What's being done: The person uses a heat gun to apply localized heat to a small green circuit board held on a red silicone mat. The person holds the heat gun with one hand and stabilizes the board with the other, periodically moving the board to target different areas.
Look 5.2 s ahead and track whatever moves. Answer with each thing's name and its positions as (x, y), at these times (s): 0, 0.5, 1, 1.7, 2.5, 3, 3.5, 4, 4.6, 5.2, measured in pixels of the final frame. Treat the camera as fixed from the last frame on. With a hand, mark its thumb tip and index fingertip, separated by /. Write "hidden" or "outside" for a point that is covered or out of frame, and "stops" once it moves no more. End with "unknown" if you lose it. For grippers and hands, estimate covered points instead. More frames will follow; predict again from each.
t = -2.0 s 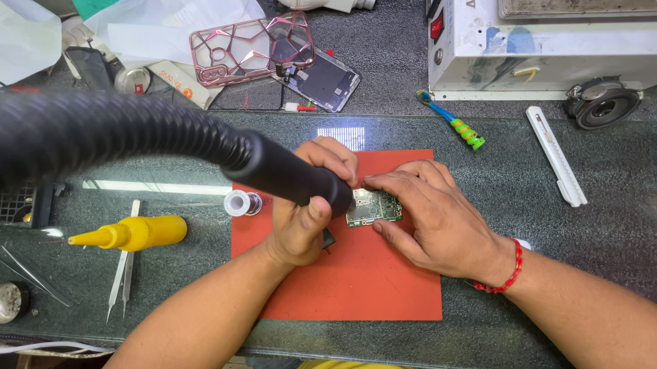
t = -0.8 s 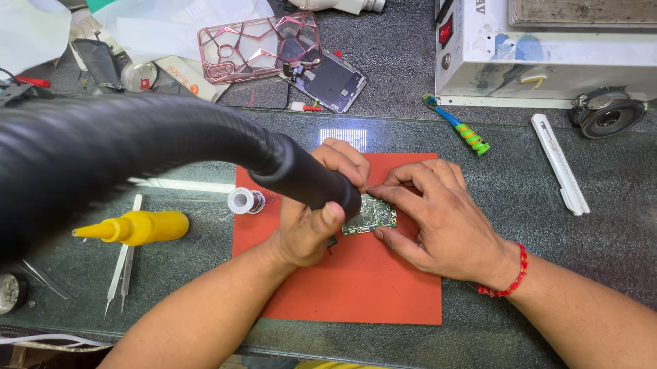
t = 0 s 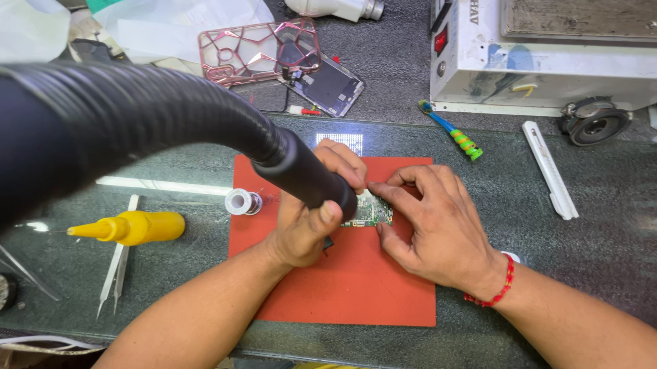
black heat gun with ribbed hose: (306, 176) (305, 177) (298, 173) (298, 174) (303, 179) (305, 175) (307, 178) (294, 167) (307, 171) (302, 171)
left hand: (338, 214)/(356, 183) (336, 210)/(354, 182) (335, 204)/(344, 174) (332, 207)/(350, 178) stops

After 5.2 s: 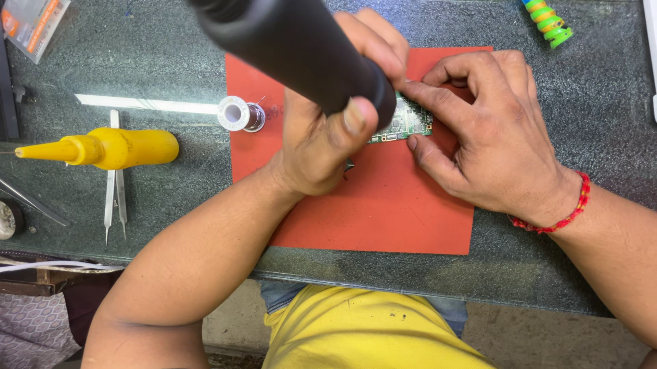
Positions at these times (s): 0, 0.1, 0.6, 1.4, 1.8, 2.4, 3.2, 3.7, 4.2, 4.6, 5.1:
black heat gun with ribbed hose: (308, 53) (322, 59) (310, 40) (322, 29) (324, 43) (292, 26) (295, 38) (305, 52) (314, 58) (312, 49) (306, 59)
left hand: (366, 116)/(385, 64) (375, 125)/(398, 80) (367, 102)/(387, 66) (335, 61)/(372, 71) (345, 75)/(381, 82) (335, 87)/(377, 64) (342, 98)/(377, 67) (357, 101)/(382, 58) (363, 112)/(390, 66) (359, 104)/(390, 67) (366, 107)/(387, 54)
right hand: (417, 142)/(403, 89) (415, 140)/(406, 94) (420, 143)/(411, 91) (413, 130)/(411, 87) (415, 137)/(413, 83) (419, 135)/(418, 80) (422, 139)/(409, 84) (419, 139)/(407, 81) (421, 139)/(406, 81) (423, 139)/(410, 84) (422, 140)/(411, 83)

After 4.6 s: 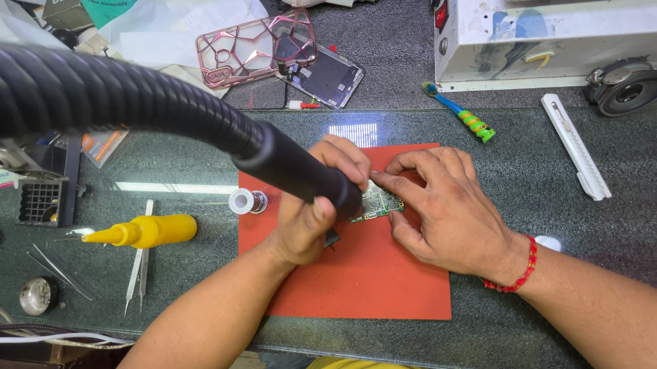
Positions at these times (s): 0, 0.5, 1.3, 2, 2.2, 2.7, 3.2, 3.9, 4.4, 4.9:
black heat gun with ribbed hose: (298, 171) (294, 177) (302, 178) (297, 173) (303, 178) (283, 172) (294, 174) (283, 161) (298, 176) (287, 161)
left hand: (326, 204)/(354, 174) (330, 206)/(351, 167) (328, 212)/(356, 183) (330, 204)/(348, 172) (336, 213)/(360, 181) (317, 200)/(340, 169) (328, 206)/(351, 178) (318, 190)/(343, 165) (329, 213)/(354, 184) (312, 196)/(347, 176)

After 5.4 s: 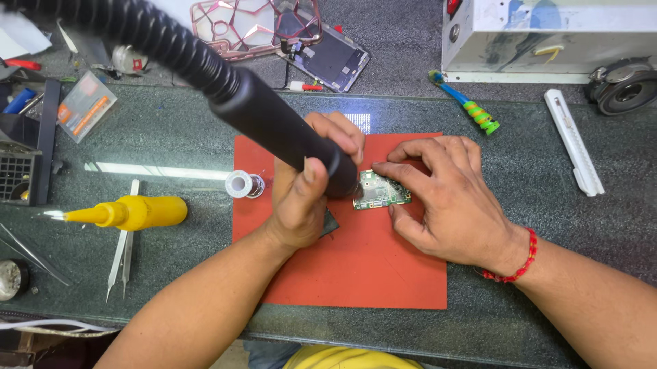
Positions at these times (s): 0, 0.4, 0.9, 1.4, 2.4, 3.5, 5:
black heat gun with ribbed hose: (285, 133) (294, 143) (289, 134) (293, 135) (288, 137) (298, 135) (306, 152)
left hand: (316, 168)/(349, 154) (322, 182)/(359, 165) (323, 166)/(351, 150) (325, 169)/(352, 151) (322, 176)/(349, 157) (329, 176)/(353, 156) (334, 187)/(357, 160)

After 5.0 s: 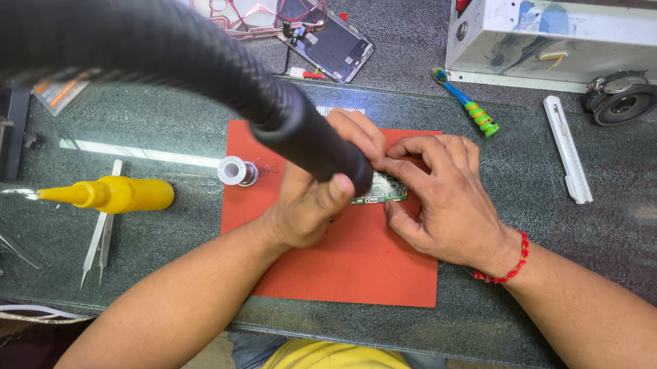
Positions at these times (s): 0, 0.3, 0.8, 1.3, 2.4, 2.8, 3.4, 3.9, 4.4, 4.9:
black heat gun with ribbed hose: (313, 144) (309, 142) (315, 160) (315, 162) (363, 218) (281, 168) (298, 150) (301, 151) (317, 163) (313, 162)
left hand: (344, 183)/(365, 155) (347, 184)/(363, 152) (354, 200)/(368, 158) (350, 204)/(372, 162) (410, 254)/(409, 189) (326, 214)/(344, 175) (322, 184)/(348, 152) (324, 188)/(355, 160) (336, 204)/(365, 167) (335, 198)/(364, 163)
right hand: (391, 207)/(381, 168) (394, 208)/(380, 165) (396, 210)/(384, 167) (396, 212)/(385, 167) (382, 243)/(398, 183) (378, 225)/(390, 171) (379, 216)/(381, 168) (375, 215)/(384, 170) stops

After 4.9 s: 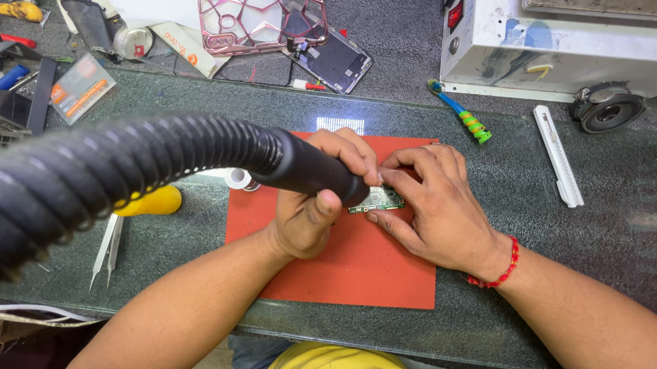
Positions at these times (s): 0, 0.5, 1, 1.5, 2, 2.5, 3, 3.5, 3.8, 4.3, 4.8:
black heat gun with ribbed hose: (310, 169) (318, 174) (315, 174) (315, 171) (312, 174) (314, 181) (311, 181) (317, 177) (316, 184) (324, 191) (312, 176)
left hand: (330, 202)/(358, 170) (339, 211)/(367, 178) (335, 210)/(364, 179) (333, 208)/(359, 177) (329, 203)/(357, 169) (333, 211)/(358, 178) (331, 216)/(358, 188) (336, 212)/(363, 180) (334, 218)/(364, 185) (347, 227)/(369, 190) (330, 211)/(359, 175)
right hand: (374, 220)/(379, 180) (375, 218)/(381, 182) (375, 218)/(379, 180) (372, 221)/(380, 179) (377, 217)/(380, 177) (377, 217)/(379, 173) (378, 219)/(381, 173) (380, 218)/(382, 174) (380, 219)/(382, 175) (388, 221)/(383, 181) (389, 220)/(382, 176)

